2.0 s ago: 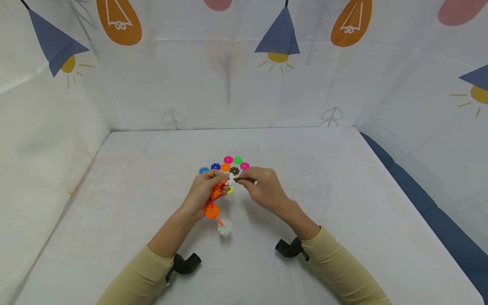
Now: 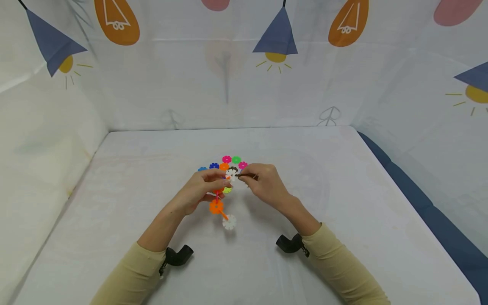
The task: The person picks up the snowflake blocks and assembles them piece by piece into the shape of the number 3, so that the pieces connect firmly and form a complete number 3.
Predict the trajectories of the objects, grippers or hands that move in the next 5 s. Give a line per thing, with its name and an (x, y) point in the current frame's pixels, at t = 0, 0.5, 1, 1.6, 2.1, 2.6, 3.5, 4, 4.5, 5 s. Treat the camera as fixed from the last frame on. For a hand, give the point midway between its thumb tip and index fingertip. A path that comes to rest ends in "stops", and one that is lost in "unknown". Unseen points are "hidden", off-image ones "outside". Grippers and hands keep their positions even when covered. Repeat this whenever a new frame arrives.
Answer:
brown snowflake block: (240, 175) (236, 173) (230, 175) (228, 174) (230, 175) (230, 173) (229, 173) hidden hidden hidden
brown snowflake block: (255, 170) (255, 170) (255, 170) (255, 172) (255, 171) (255, 174) (254, 176) (249, 174) (246, 171) (243, 171)
right hand: (238, 180) (245, 176) (255, 173) (255, 176) (255, 173) (255, 179) (254, 179) (248, 177) (244, 171) (242, 172)

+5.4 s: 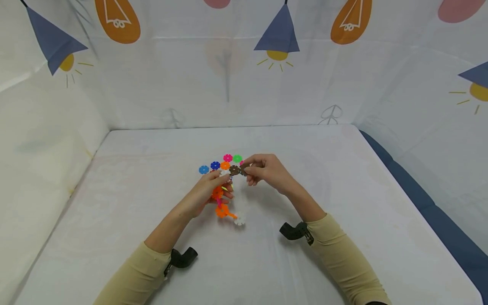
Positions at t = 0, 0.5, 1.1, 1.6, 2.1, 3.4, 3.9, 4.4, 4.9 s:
brown snowflake block: (243, 170) (242, 171) (241, 172) (240, 173) (241, 171) (233, 178) stops
right hand: (243, 170) (243, 173) (242, 173) (241, 174) (241, 170) (245, 172) (248, 172) (244, 177) (250, 183)

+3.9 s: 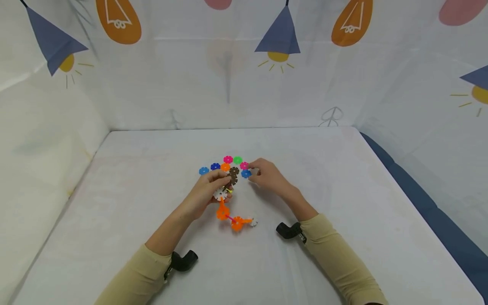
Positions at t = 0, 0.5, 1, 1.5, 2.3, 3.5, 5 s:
right hand: (249, 174) (244, 179) (250, 185) (250, 183) (245, 177) (245, 179) (242, 181)

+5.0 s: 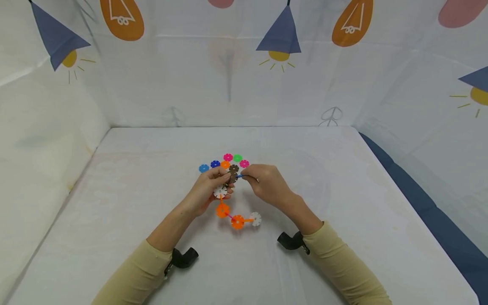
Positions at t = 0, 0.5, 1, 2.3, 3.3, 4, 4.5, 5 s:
orange and white snowflake block chain: (223, 208) (219, 209) (217, 208) (217, 211) (209, 205) stops
right hand: (242, 178) (240, 180) (240, 181) (238, 183) (244, 178) (246, 165) (242, 165) (244, 170)

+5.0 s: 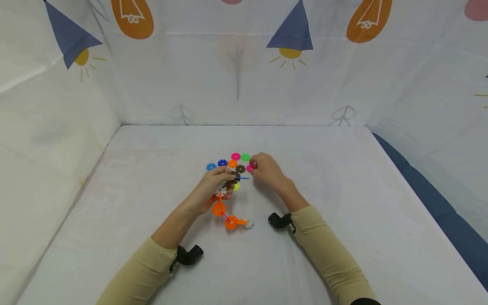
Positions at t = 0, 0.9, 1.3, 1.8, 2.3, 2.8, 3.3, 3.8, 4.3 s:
brown snowflake block: (235, 178) (234, 177) (234, 176) (229, 170) (229, 169) (230, 170) (230, 173) stops
light blue snowflake block: (245, 178) (244, 177) (243, 175) (238, 170) (238, 169) (239, 169) (239, 170) (237, 172) (236, 173)
left hand: (235, 178) (235, 176) (233, 175) (228, 172) (226, 169) (227, 169) (228, 172) stops

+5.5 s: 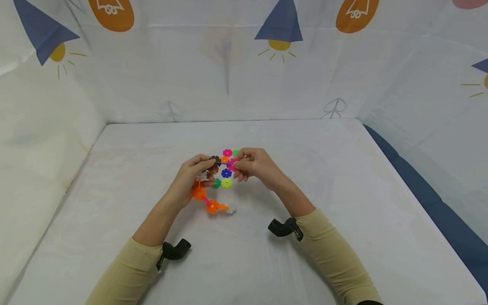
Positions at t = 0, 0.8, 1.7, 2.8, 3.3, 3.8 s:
orange and white snowflake block chain: (200, 192) (194, 192) (194, 194) (197, 199) stops
brown snowflake block: (215, 162) (208, 161) (212, 166) (220, 172) (223, 175) (224, 178)
light blue snowflake block: (223, 164) (217, 162) (221, 166) (228, 175) (232, 179) (233, 181)
pink snowflake block: (233, 165) (227, 163) (231, 168) (237, 178) (240, 183) (240, 186)
yellow snowflake block: (226, 182) (226, 182) (225, 183) (229, 184) (235, 168) (234, 171)
left hand: (214, 163) (207, 161) (211, 165) (218, 173) (218, 176) (220, 177)
right hand: (233, 166) (234, 167) (224, 185) (230, 181) (236, 166) (233, 169)

